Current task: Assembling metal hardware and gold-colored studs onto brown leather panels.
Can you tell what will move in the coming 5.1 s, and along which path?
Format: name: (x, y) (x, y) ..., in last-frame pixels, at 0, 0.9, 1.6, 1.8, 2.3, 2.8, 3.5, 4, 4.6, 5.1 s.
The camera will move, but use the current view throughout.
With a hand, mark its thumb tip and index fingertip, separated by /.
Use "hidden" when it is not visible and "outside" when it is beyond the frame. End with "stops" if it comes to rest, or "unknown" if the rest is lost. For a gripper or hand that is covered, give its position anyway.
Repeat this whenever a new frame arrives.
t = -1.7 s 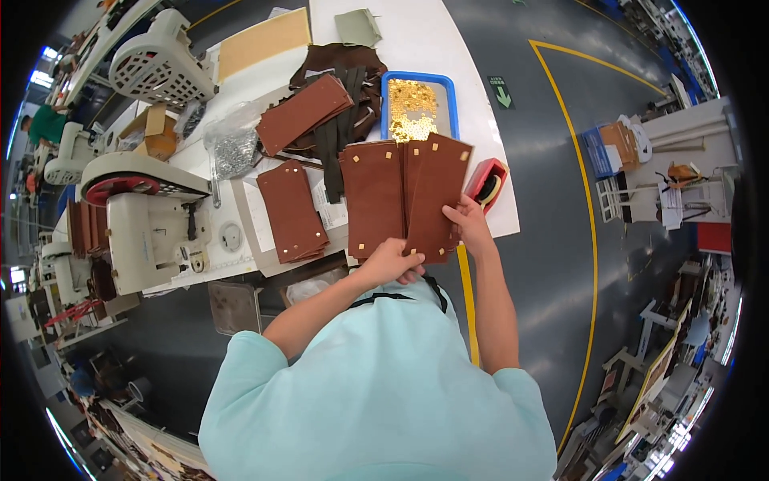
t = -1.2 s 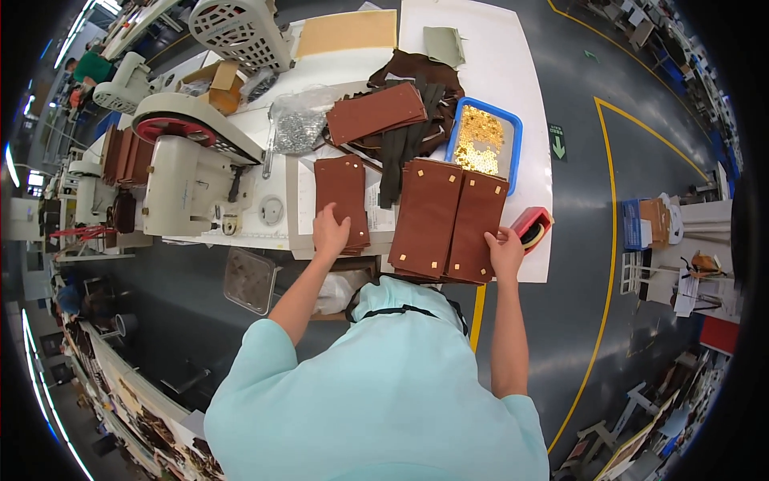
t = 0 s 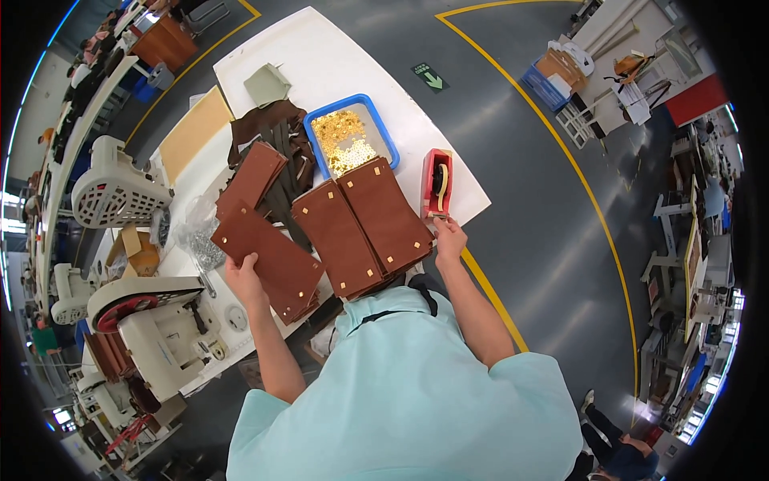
brown leather panel with gold studs: (269, 260) (297, 252) (322, 246) (324, 243) (327, 247) (323, 251) (326, 244) (352, 227) (362, 194) (402, 200)
left hand: (253, 254)/(243, 241) (287, 255)/(277, 241) (305, 249)/(298, 232) (308, 248)/(303, 230) (312, 250)/(308, 233) (307, 256)/(303, 238) (313, 246)/(309, 229) (318, 210)/(323, 203) (351, 151)/(338, 135) (392, 153)/(379, 138)
right hand: (436, 219)/(438, 219) (435, 215)/(439, 210) (439, 226)/(443, 225) (441, 228)/(445, 229) (443, 197)/(456, 189) (439, 205)/(443, 202) (441, 233)/(441, 226) (440, 220)/(439, 221) (422, 204)/(420, 212) (424, 210)/(424, 212)

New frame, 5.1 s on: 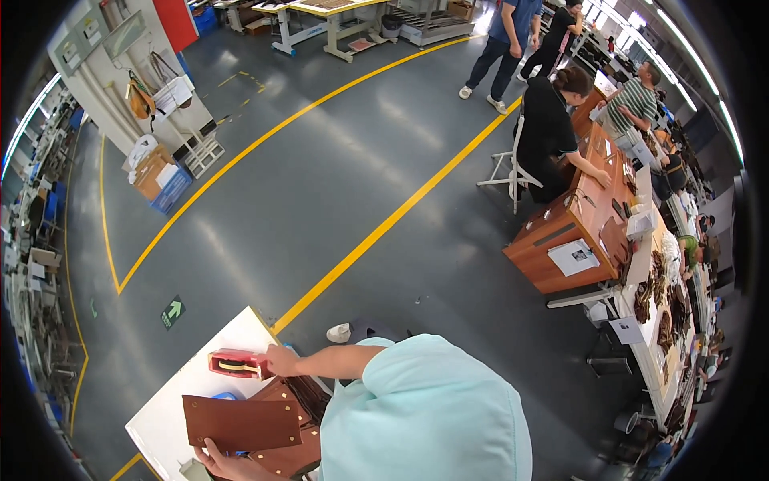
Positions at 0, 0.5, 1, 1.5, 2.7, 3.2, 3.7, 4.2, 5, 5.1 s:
brown leather panel with gold studs: (242, 423) (243, 429) (235, 426) (234, 435) (257, 447) (259, 468) (265, 461) stops
left hand: (205, 439)/(200, 439) (218, 450)/(218, 443) (237, 447)/(234, 437) (235, 451)/(229, 440) (249, 468)/(243, 466) (255, 478)/(250, 480) (260, 474)/(250, 473) (257, 475)/(240, 473) (258, 463)/(248, 454) (258, 464)/(248, 454)
right hand: (269, 363)/(272, 360) (234, 364)/(237, 366) (239, 434)/(241, 432) (238, 435)/(238, 433) (259, 350)/(259, 346) (265, 361)/(269, 360) (274, 356)/(279, 357) (273, 354)/(277, 354) (252, 446)/(255, 445) (251, 447)/(254, 446)

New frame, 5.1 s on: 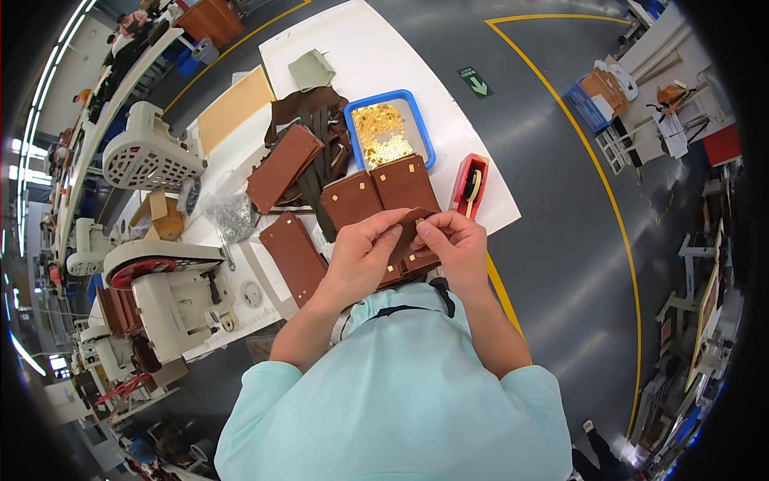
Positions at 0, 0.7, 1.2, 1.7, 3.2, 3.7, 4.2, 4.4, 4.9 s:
brown leather panel with gold studs: (406, 240) (401, 242) (412, 251) (404, 270) (404, 249) (422, 240) (420, 234) (420, 235) (416, 242)
left hand: (398, 227)/(408, 213) (387, 228)/(399, 213) (335, 258)/(340, 230) (383, 280)/(380, 269) (379, 241)/(379, 222) (394, 232)/(406, 228) (399, 238)/(406, 232) (400, 239)/(406, 232) (380, 232)/(382, 215)
right hand: (422, 226)/(419, 226) (424, 222)/(428, 232) (455, 244)/(455, 226) (457, 222)/(449, 222) (468, 231)/(469, 234) (415, 245)/(415, 243) (414, 242)/(412, 242) (414, 239)/(411, 241) (470, 213)/(468, 215)

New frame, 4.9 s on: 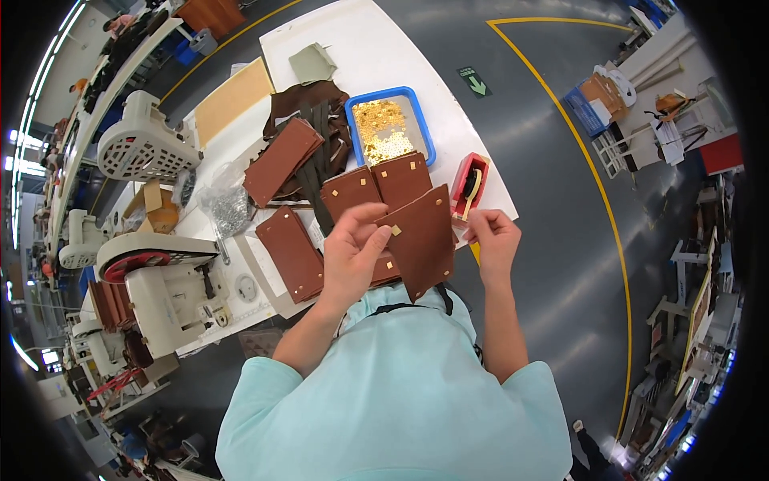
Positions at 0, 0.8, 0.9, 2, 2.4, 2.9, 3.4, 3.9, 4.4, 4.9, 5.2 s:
brown leather panel with gold studs: (421, 240) (411, 259) (415, 258) (443, 241) (436, 240) (441, 276) (481, 321) (468, 321) (446, 290) (413, 219) (404, 213)
left hand: (385, 229)/(386, 212) (363, 228)/(368, 218) (364, 228)/(368, 217) (377, 224)/(383, 216) (386, 221)/(377, 180) (398, 223)/(405, 211) (420, 243)/(430, 229) (420, 247)/(429, 231) (400, 234)/(412, 225) (377, 215)/(386, 210) (389, 231)/(388, 224)
right hand: (471, 213)/(470, 215) (481, 216)/(483, 216) (482, 213)/(482, 215) (482, 225)/(478, 227) (484, 224)/(485, 225) (504, 210)/(500, 212) (440, 242)/(440, 240) (439, 240)/(439, 239) (457, 222)/(459, 225) (442, 215)/(436, 211) (432, 208)/(429, 202)

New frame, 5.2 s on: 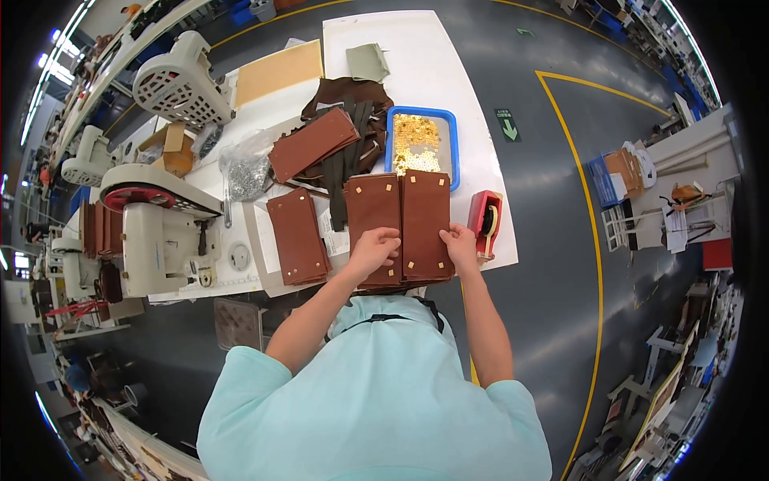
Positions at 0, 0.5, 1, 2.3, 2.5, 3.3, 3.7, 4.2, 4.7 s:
brown leather panel with gold studs: (297, 236) (297, 236) (301, 233) (329, 208) (408, 216) (469, 244) (465, 245) (453, 249) (436, 251)
left hand: (398, 240)/(397, 234) (369, 249)/(374, 245) (306, 229)/(277, 216) (298, 175)/(302, 169) (365, 185)/(371, 180) (433, 234)/(441, 234) (437, 240)/(443, 235) (420, 233)/(427, 232) (406, 236)/(412, 220)
right hand: (441, 231)/(440, 224) (471, 234)/(481, 228) (490, 252)/(490, 253) (481, 261)/(478, 264) (485, 266)/(482, 268) (447, 244)/(446, 242) (447, 244)/(445, 242) (446, 241)/(449, 243) (444, 261)/(444, 251)

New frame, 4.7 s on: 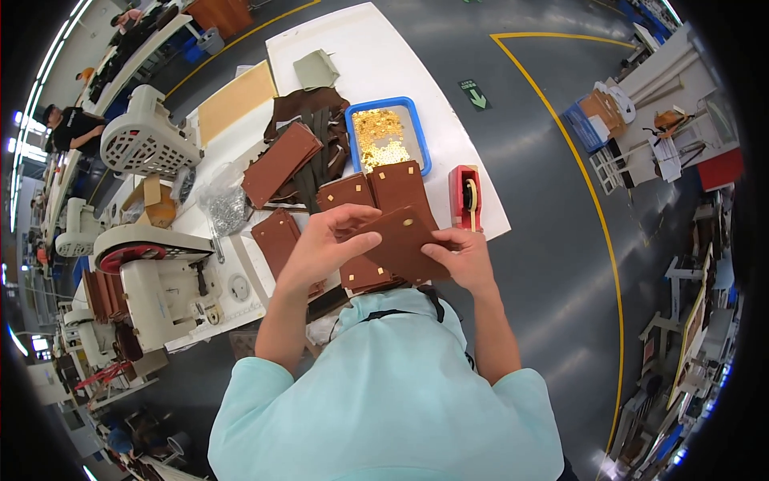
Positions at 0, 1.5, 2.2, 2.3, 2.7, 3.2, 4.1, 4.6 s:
brown leather panel with gold studs: (400, 245) (397, 256) (407, 254) (410, 255) (408, 262) (405, 258) (392, 252) (392, 249)
left hand: (376, 234)/(380, 217) (385, 240)/(389, 238) (398, 235)/(403, 232) (405, 237)/(410, 234) (414, 241)/(419, 236) (410, 243)/(417, 236) (356, 232)/(355, 211) (396, 242)/(391, 219)
right hand: (426, 248)/(424, 238) (471, 235)/(469, 237) (476, 226)/(473, 228) (453, 239)/(452, 240) (429, 245)/(428, 247) (422, 243)/(423, 245) (472, 226)/(478, 225) (472, 226)/(471, 228)

